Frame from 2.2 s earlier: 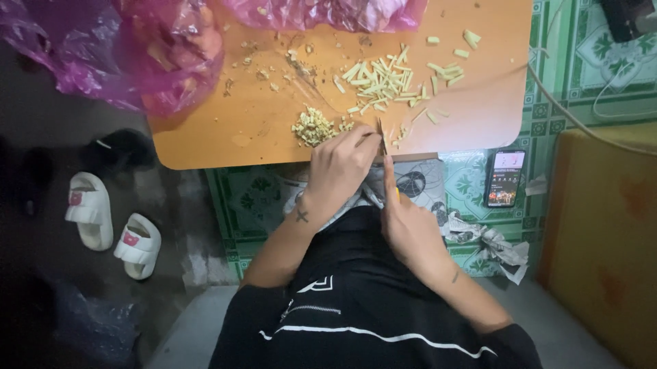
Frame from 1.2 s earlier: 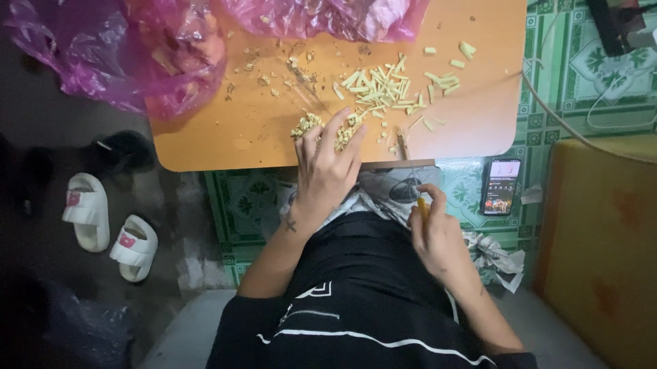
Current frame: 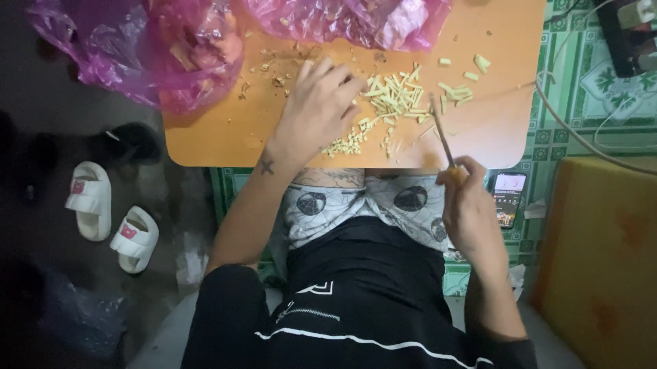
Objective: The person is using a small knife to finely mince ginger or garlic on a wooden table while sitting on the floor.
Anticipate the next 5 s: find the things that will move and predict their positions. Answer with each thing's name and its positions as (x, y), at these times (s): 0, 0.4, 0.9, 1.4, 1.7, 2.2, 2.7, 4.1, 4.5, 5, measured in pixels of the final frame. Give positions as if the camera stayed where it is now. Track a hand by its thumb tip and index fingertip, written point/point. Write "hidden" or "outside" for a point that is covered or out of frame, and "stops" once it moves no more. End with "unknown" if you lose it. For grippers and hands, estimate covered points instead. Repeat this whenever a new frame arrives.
small knife with yellow handle: (447, 147) (382, 101) (406, 80) (378, 76) (390, 70) (427, 113) (421, 172) (368, 155) (364, 154) (363, 150)
pile of minced ginger: (344, 142) (344, 142) (344, 142) (344, 142) (344, 142) (344, 142) (344, 142) (330, 138) stops
left hand: (355, 101)/(364, 86) (358, 105)/(350, 102) (377, 100)/(356, 102) (364, 115)/(363, 114) (366, 116)/(362, 115) (356, 130)/(365, 121) (392, 160)/(391, 130) (348, 153)/(328, 122) (349, 156)/(327, 116) (349, 146)/(323, 107)
right hand: (444, 182)/(461, 162) (397, 129)/(412, 94) (404, 104)/(429, 73) (379, 110)/(399, 88) (389, 100)/(407, 83) (431, 155)/(433, 114) (420, 211)/(429, 165) (373, 204)/(377, 153) (368, 202)/(374, 152) (373, 197)/(373, 145)

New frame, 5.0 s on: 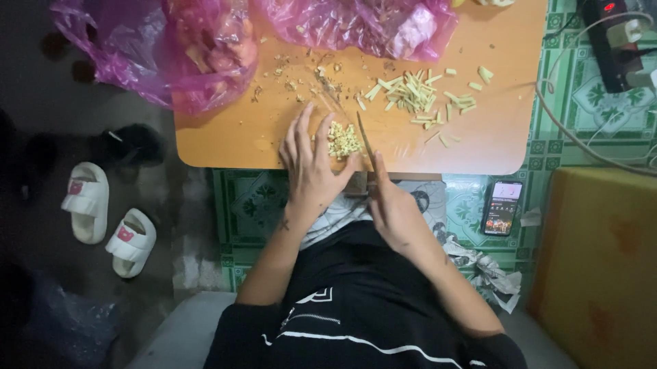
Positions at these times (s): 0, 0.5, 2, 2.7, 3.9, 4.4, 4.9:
small knife with yellow handle: (371, 156) (380, 171) (505, 125) (518, 80) (514, 86) (517, 91) (517, 91)
left hand: (356, 151)/(334, 112) (362, 160)/(370, 134) (407, 154)/(403, 153) (380, 143)/(369, 147) (385, 141)/(388, 133) (408, 149)/(411, 147) (408, 152)/(409, 148)
right hand: (379, 202)/(380, 151) (394, 206)/(382, 158) (497, 163)/(521, 131) (496, 114)/(528, 89) (463, 116)/(467, 111) (421, 159)/(418, 154) (428, 162)/(428, 154)

